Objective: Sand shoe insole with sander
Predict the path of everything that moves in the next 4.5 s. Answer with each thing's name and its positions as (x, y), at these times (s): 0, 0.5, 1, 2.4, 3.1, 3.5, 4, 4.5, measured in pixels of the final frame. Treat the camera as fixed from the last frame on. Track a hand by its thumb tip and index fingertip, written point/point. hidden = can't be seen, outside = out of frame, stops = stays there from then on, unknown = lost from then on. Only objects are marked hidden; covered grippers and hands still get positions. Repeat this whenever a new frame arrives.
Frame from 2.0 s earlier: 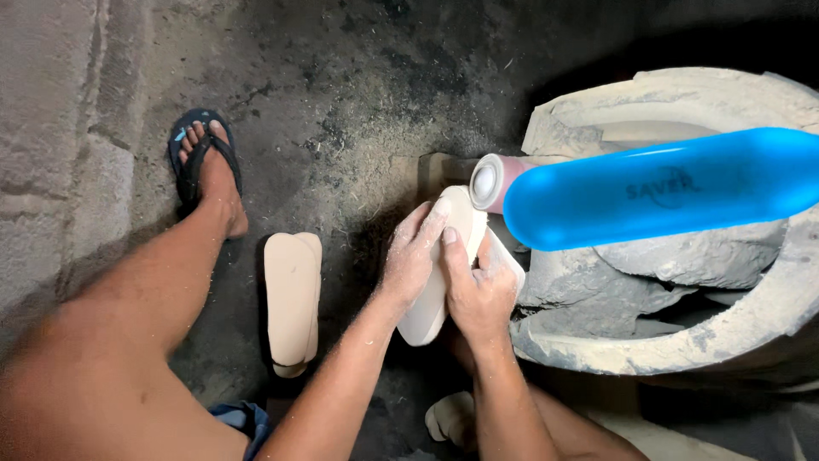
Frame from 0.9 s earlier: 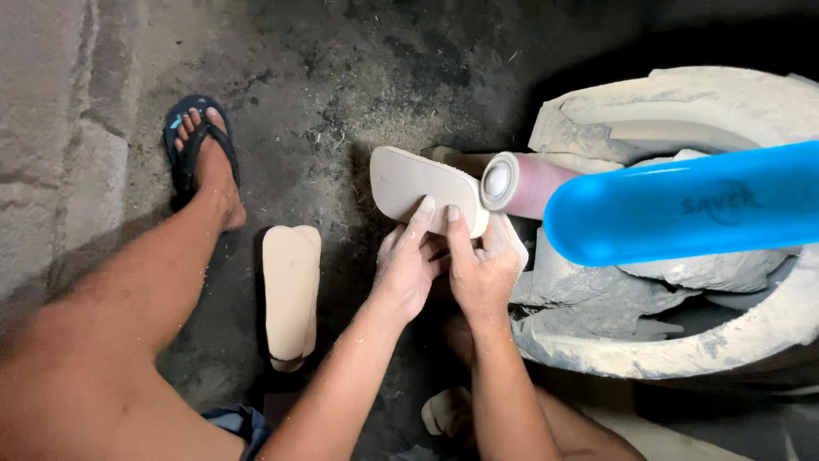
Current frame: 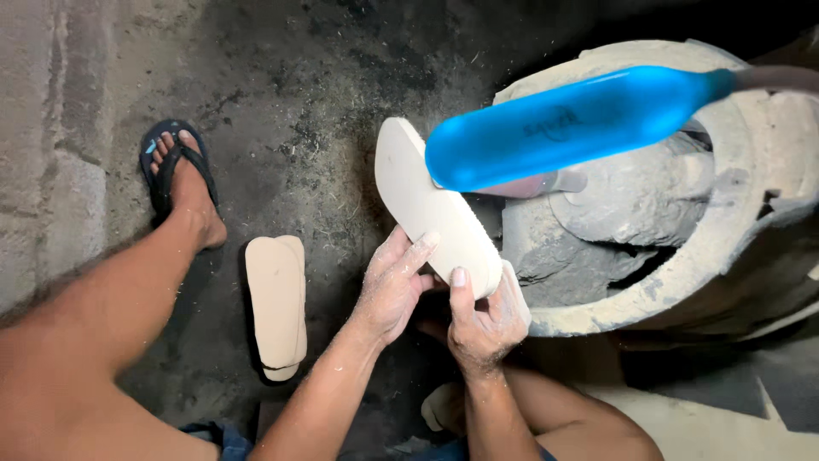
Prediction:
beige foam insole: (436, 209) (389, 264) (388, 182) (427, 287) (417, 246) (409, 240) (390, 196) (418, 195)
left hand: (437, 235)/(440, 207) (388, 245)/(393, 228) (377, 187)/(375, 176) (429, 252)/(421, 203) (426, 194)/(424, 188) (444, 232)/(442, 194) (385, 187)/(390, 197) (409, 179)/(405, 179)
right hand: (462, 266)/(465, 276) (425, 351)/(421, 315) (407, 232)/(413, 221) (448, 331)/(454, 289) (425, 232)/(429, 251) (434, 266)/(443, 265) (405, 192)/(415, 205) (445, 225)/(450, 240)

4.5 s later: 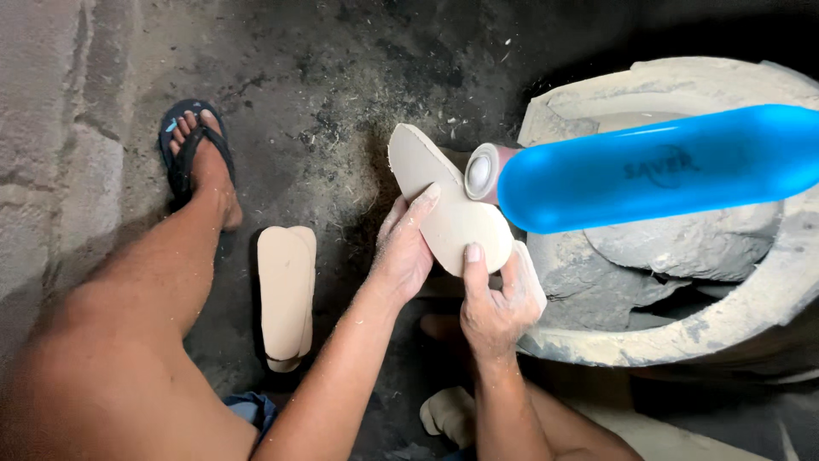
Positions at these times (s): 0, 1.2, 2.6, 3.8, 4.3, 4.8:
beige foam insole: (448, 202) (454, 313) (418, 245) (454, 219) (393, 296) (414, 401)
left hand: (438, 184)/(433, 183) (472, 275)/(470, 225) (443, 230)/(435, 211) (466, 252)/(467, 232) (376, 268)/(396, 253) (342, 353)/(435, 337)
right hand: (477, 239)/(480, 255) (438, 409)/(446, 397) (473, 245)/(465, 266) (493, 275)/(487, 288) (440, 445)/(453, 394) (464, 445)/(435, 398)

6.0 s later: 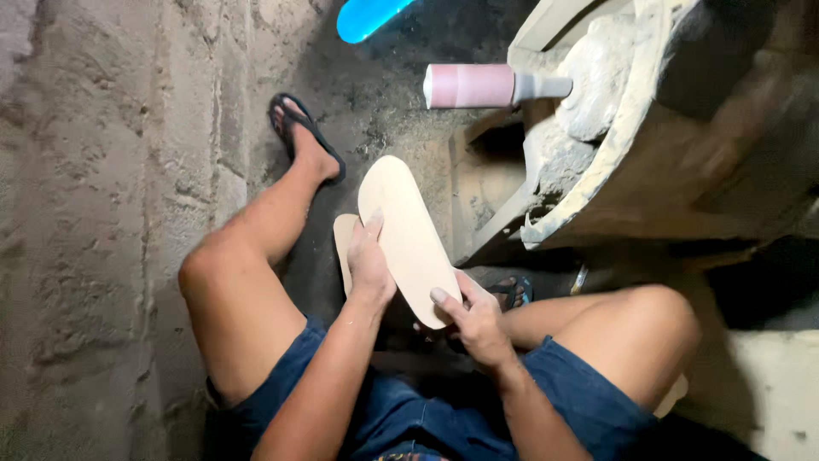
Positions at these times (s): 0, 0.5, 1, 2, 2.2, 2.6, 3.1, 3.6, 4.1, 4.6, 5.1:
beige foam insole: (408, 241) (411, 131) (423, 117) (441, 230) (435, 234) (429, 185) (434, 210) (453, 183) (418, 147) (418, 128) (445, 157)
left hand: (384, 211)/(381, 202) (398, 104)/(395, 111) (407, 80)/(415, 85) (450, 193)/(456, 166) (440, 198)/(432, 163) (427, 148)/(446, 159) (330, 93)/(338, 107) (260, 56)/(269, 74) (407, 151)/(419, 173) (417, 132)/(426, 131) (438, 156)/(453, 144)
right hand: (431, 290)/(437, 269) (420, 161)/(432, 173) (443, 160)/(449, 175) (484, 250)/(485, 226) (466, 208)/(470, 215) (428, 142)/(445, 168) (438, 144)/(448, 170) (455, 161)/(463, 167) (432, 152)/(444, 143) (436, 144)/(444, 146) (460, 199)/(468, 204)

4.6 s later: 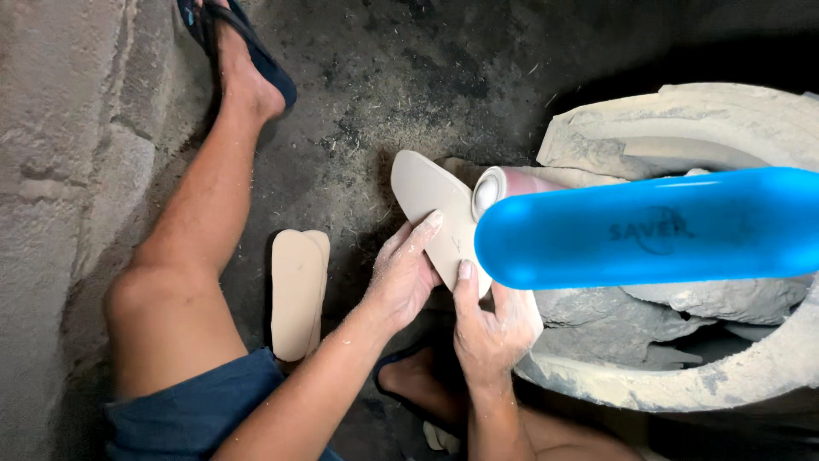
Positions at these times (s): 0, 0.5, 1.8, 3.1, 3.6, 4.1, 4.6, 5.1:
beige foam insole: (443, 218) (485, 301) outside hidden hidden hidden hidden hidden
beige foam insole: (297, 295) (297, 295) (297, 295) (297, 295) (370, 261) (446, 177) (484, 185) (492, 285)
left hand: (438, 217)/(444, 208) (474, 294)/(488, 264) (381, 415)/(405, 359) (332, 288)/(271, 263) (410, 273)/(341, 244) (453, 162)/(435, 177) (509, 150)/(464, 172) (481, 207)/(482, 228)
right hand: (470, 264)/(480, 269) (503, 392)/(505, 387) outside unknown

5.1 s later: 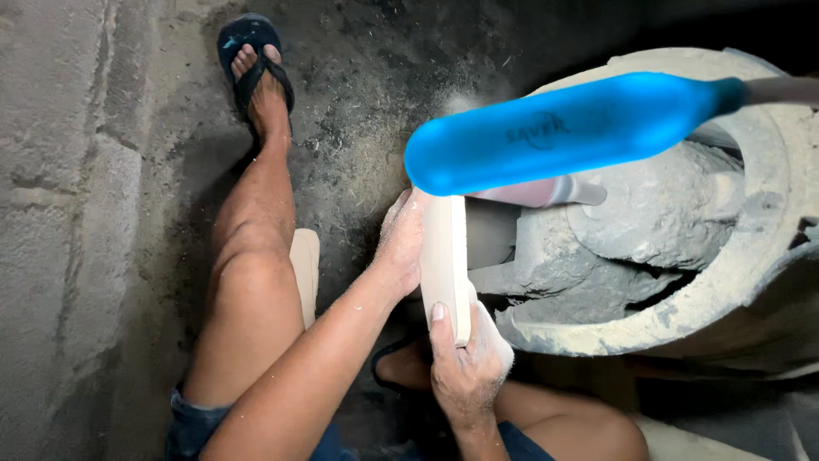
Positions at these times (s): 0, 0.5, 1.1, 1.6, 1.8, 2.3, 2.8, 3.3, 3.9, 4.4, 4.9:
beige foam insole: (444, 250) (430, 284) (433, 255) (431, 259) (434, 267) (431, 268) (431, 266) (431, 280) (441, 243) (424, 247) (416, 206)
left hand: (431, 177)/(436, 200) (420, 213)/(428, 210) (425, 165)/(427, 177) (430, 164)/(416, 173) (443, 174)/(428, 181) (432, 180)/(421, 190) (439, 182)/(443, 200) (441, 234)/(440, 208) (437, 200)/(433, 201) (448, 237)/(447, 202) (405, 197)/(407, 211)
right hand: (443, 311)/(439, 307) (412, 370)/(426, 369) (429, 218)/(430, 235) (427, 227)/(431, 236) (431, 231)/(432, 245) (431, 232)/(434, 248) (431, 239)/(434, 247) (432, 295)/(440, 281) (432, 214)/(437, 225) (442, 248)/(454, 258) (422, 186)/(428, 216)

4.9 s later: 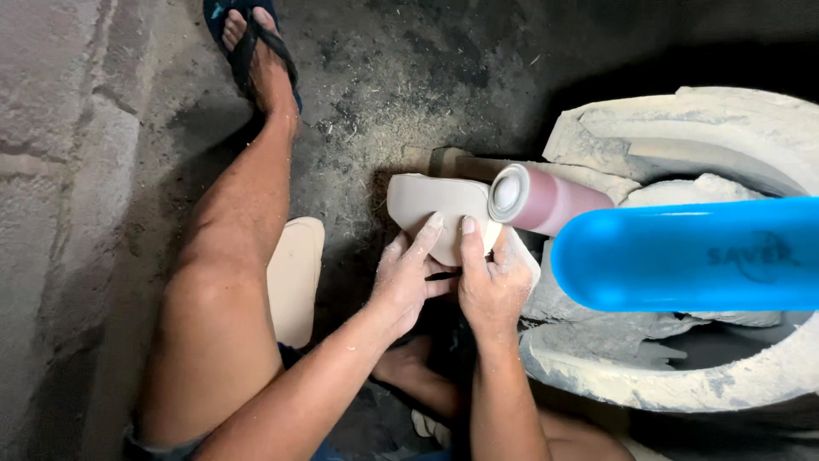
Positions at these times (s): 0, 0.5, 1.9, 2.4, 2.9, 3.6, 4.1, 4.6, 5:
beige foam insole: (443, 215) (459, 222) (490, 245) (500, 310) (474, 256) (497, 336) (484, 282) (500, 327) (466, 338)
left hand: (444, 214)/(438, 223) (454, 227)/(443, 211) (480, 215)/(480, 197) (492, 237)/(499, 200) (453, 204)/(453, 193) (488, 238)/(502, 222) (456, 201)/(453, 204) (481, 222)/(487, 205) (490, 274)/(491, 228)
right hand: (471, 211)/(471, 241) (486, 242)/(483, 259) (510, 330)/(514, 324) (505, 421)/(519, 413) (490, 331)/(491, 341) (495, 423)/(516, 454) (504, 361)/(509, 346) (513, 419)/(523, 424) (436, 439)/(454, 426)

